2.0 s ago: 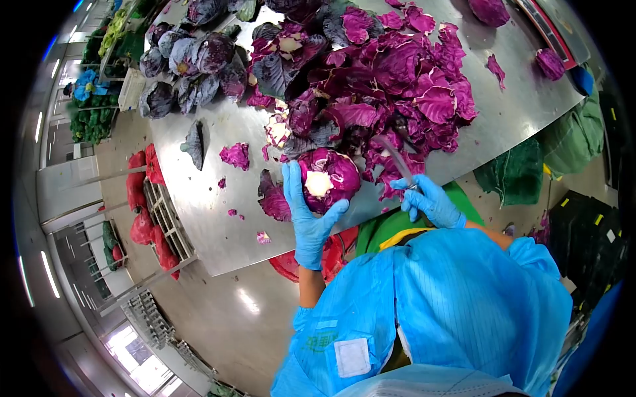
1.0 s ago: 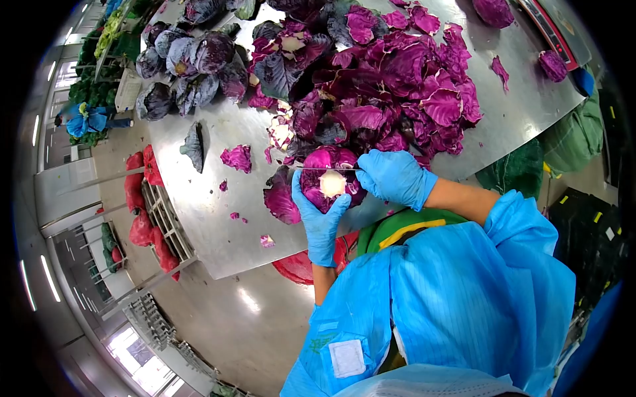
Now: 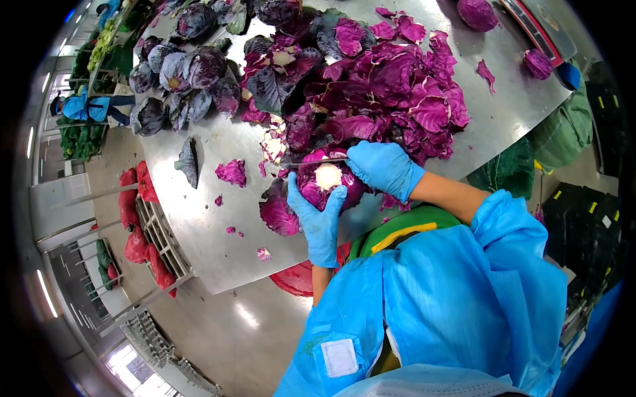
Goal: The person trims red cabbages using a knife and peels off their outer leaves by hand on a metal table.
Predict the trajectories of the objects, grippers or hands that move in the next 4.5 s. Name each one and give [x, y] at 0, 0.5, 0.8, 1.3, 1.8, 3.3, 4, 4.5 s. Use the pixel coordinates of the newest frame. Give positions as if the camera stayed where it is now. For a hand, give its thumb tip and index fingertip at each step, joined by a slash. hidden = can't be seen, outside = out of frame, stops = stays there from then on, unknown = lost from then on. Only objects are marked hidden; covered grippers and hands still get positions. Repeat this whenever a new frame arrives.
red cabbage head: [329, 181] [342, 183] [353, 199] [319, 198] [332, 193] [324, 202] [326, 183] [328, 182]
curved knife with wooden handle: [328, 161] [345, 133] [316, 125] [327, 156] [341, 189] [338, 195] [352, 172] [348, 187]
large cupped purple cabbage leaf: hidden hidden [340, 154] [318, 108] stops
round white-edged purple cabbage leaf: hidden hidden hidden hidden hidden [356, 199] [400, 137] [400, 137]
left hand: [345, 189]/[290, 174] [365, 202]/[309, 174] [368, 228]/[353, 194] [327, 219]/[274, 212] [358, 211]/[292, 186] [334, 210]/[295, 192] [349, 195]/[298, 170] [347, 194]/[298, 168]
right hand: [352, 164]/[356, 160] [355, 157]/[355, 125] [339, 135]/[335, 122] [350, 172]/[351, 166] [358, 198]/[367, 194] [362, 197]/[357, 176] [381, 185]/[362, 178] [359, 192]/[366, 186]

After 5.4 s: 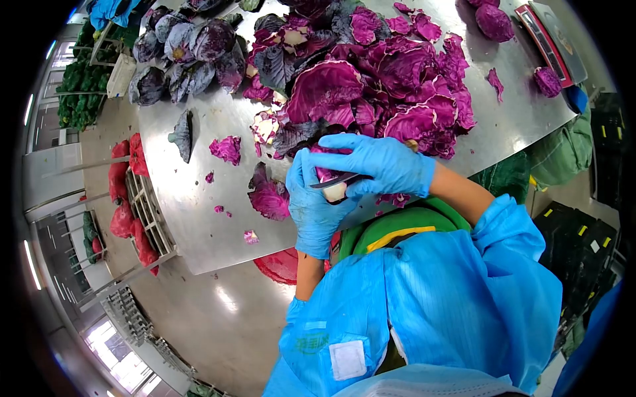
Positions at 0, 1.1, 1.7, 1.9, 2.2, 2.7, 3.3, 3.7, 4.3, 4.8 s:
red cabbage head: [333, 173] [348, 178] [325, 179] [324, 178] [324, 192] [334, 195] [327, 182] stops
curved knife with wooden handle: [340, 180] [365, 43] [351, 76] [347, 84] [343, 95] [317, 158] [354, 159] [355, 119] [343, 154] [346, 189]
left hand: [355, 194]/[304, 152] [356, 206]/[335, 158] [346, 199]/[302, 166] [348, 199]/[308, 164] [341, 210]/[298, 173] [356, 207]/[312, 176] [303, 205]/[299, 177] [313, 190]/[291, 163] [345, 210]/[294, 160] [346, 203]/[296, 164]
right hand: [346, 191]/[320, 162] [355, 69]/[354, 37] [346, 193]/[332, 158] [346, 169]/[331, 144] [345, 117]/[348, 94] [329, 169]/[338, 159] [349, 186]/[349, 145] [339, 150]/[341, 141] [335, 176]/[335, 160] [345, 209]/[336, 196]

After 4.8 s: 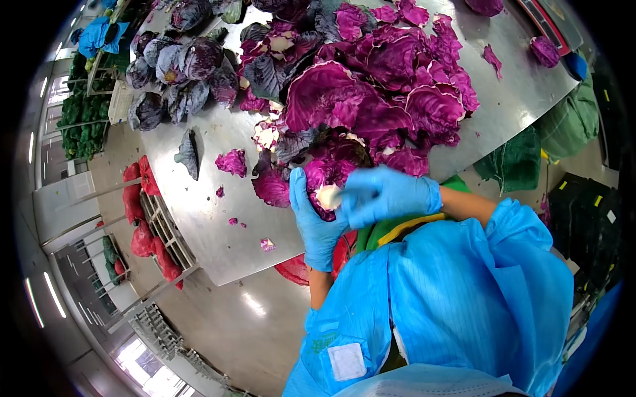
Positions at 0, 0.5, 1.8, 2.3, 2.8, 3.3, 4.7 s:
red cabbage head: [330, 187] [329, 186] [315, 194] [316, 194] [318, 193] [322, 193] [311, 197]
curved knife with wooden handle: [350, 193] hidden [321, 183] [326, 187] [325, 169] [335, 199] [320, 161]
left hand: [354, 204]/[299, 172] [352, 199]/[296, 176] [322, 213]/[283, 176] [326, 211]/[285, 176] [335, 217]/[288, 180] [338, 217]/[300, 167] [300, 214]/[279, 192]
right hand: [350, 213]/[340, 200] [356, 231]/[347, 212] [332, 185]/[315, 167] [329, 174]/[311, 156] [336, 170]/[310, 140] [332, 180]/[314, 168] [321, 190]/[315, 154]

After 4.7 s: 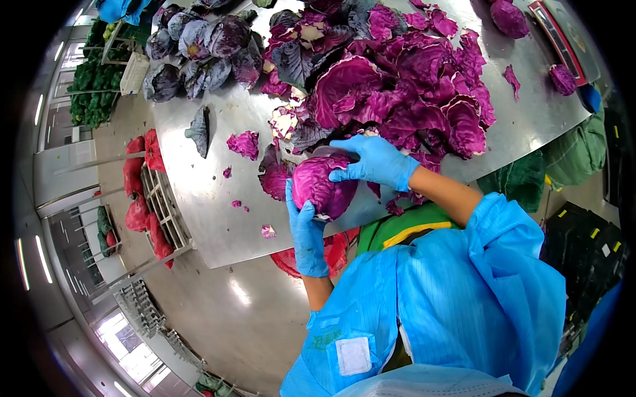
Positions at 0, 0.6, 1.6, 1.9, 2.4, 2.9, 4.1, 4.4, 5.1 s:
red cabbage head: [324, 187] [326, 193] [329, 188] [315, 197] [326, 204] [325, 206] [328, 197] [320, 205] [314, 188]
curved knife with wooden handle: [338, 152] [342, 171] [367, 146] [376, 137] [355, 143] [347, 200] [348, 190] [416, 120] [371, 124]
left hand: [311, 203]/[290, 179] [331, 206]/[295, 177] [291, 210]/[291, 174] [299, 204]/[328, 173] [314, 202]/[340, 173] [313, 213]/[337, 179] [316, 202]/[340, 172] [313, 196]/[329, 166] [294, 204]/[320, 172]
right hand: [336, 180]/[333, 145] [340, 192]/[325, 165] [356, 159]/[362, 182] [360, 156]/[356, 158] [345, 164]/[344, 146] [346, 217]/[349, 185] [361, 196]/[365, 186] [402, 132]/[406, 119] [357, 142]/[348, 150]

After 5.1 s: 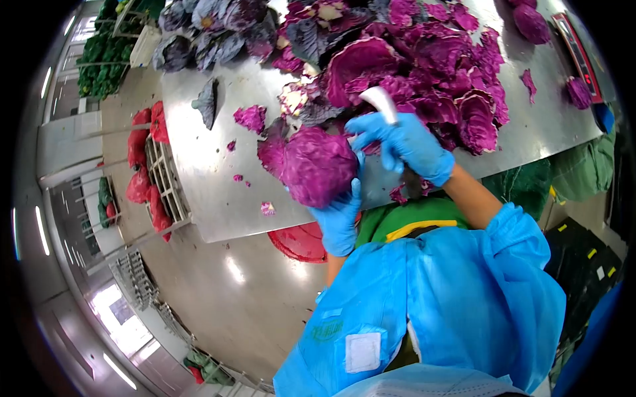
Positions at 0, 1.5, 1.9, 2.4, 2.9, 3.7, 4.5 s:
red cabbage head: [319, 167] [332, 180] [315, 179] [336, 179] [352, 188] [360, 178] [354, 173]
curved knife with wooden handle: [384, 105] [351, 128] [345, 135] [353, 124] [364, 124] [369, 175] [394, 125]
white cabbage stem slice: hidden hidden hidden hidden hidden [364, 159] [383, 144]
left hand: [297, 181]/[327, 151] [296, 208]/[294, 156] [361, 179]/[343, 162] [308, 193]/[304, 165] [362, 215]/[327, 163] [373, 184]/[326, 158] [373, 194]/[319, 156]
right hand: [368, 121]/[358, 130] [360, 148]/[358, 169] [357, 158]/[351, 171] [358, 158]/[353, 143] [360, 153]/[355, 155] [401, 183]/[392, 159] [410, 151]/[405, 141]

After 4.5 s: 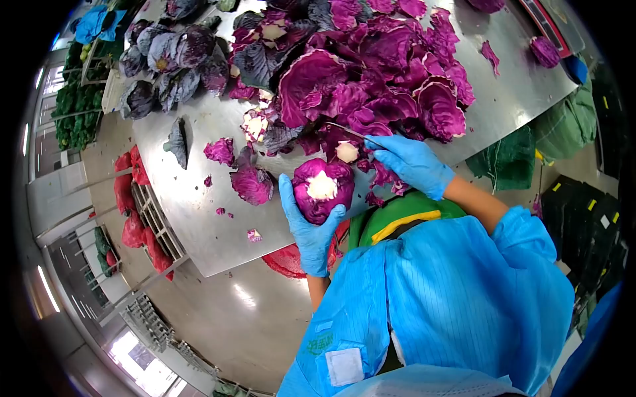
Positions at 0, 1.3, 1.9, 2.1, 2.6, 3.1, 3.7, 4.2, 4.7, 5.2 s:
red cabbage head: [323, 190] [321, 181] [326, 183] [326, 188] [309, 198] [326, 182] [303, 186] [310, 184] stops
curved knife with wooden handle: [353, 133] [328, 168] [317, 136] [327, 136] [397, 100] [320, 134] [318, 150] [316, 165] [311, 192] [301, 176]
left hand: [346, 206]/[285, 180] [346, 186]/[284, 174] [355, 190]/[287, 175] [352, 209]/[288, 178] [306, 221]/[290, 198] [340, 209]/[296, 169] [311, 218]/[277, 181] [312, 202]/[286, 162] [312, 195]/[287, 154] [311, 199]/[288, 155]
right hand: [374, 156]/[368, 146] [355, 177]/[356, 172] [339, 160]/[341, 136] [344, 166]/[349, 153] [397, 146]/[392, 140] [334, 171]/[334, 151] [360, 96]/[351, 88] [318, 185]/[298, 152] [330, 161]/[309, 143] [327, 183]/[298, 165]

